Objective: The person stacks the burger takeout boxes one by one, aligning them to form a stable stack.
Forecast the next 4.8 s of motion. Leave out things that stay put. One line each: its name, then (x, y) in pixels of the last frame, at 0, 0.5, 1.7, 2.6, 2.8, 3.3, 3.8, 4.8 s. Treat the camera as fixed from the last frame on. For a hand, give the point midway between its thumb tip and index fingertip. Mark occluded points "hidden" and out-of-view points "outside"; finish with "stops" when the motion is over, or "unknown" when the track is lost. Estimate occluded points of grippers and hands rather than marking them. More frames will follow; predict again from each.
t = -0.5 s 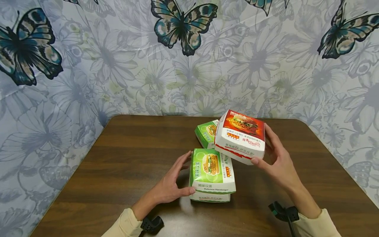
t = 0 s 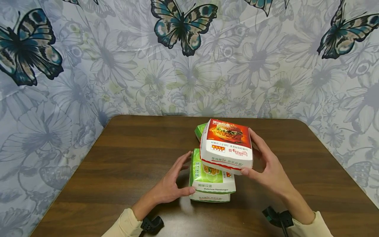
red and white burger box: (227, 145) (217, 151) (214, 155) stops
left hand: (194, 170) (194, 171) (194, 171) (189, 164) (186, 160) (186, 154) (190, 147) (195, 147)
right hand: (245, 150) (236, 157) (233, 159) (244, 144) (245, 142) (240, 141) (236, 144) (229, 146)

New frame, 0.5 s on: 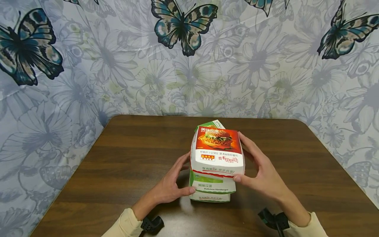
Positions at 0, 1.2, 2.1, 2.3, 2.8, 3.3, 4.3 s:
left hand: (194, 171) (194, 171) (189, 164) (186, 160) (186, 154) (190, 147) (195, 147)
right hand: (236, 157) (233, 159) (244, 144) (245, 142) (240, 141) (236, 144) (229, 146)

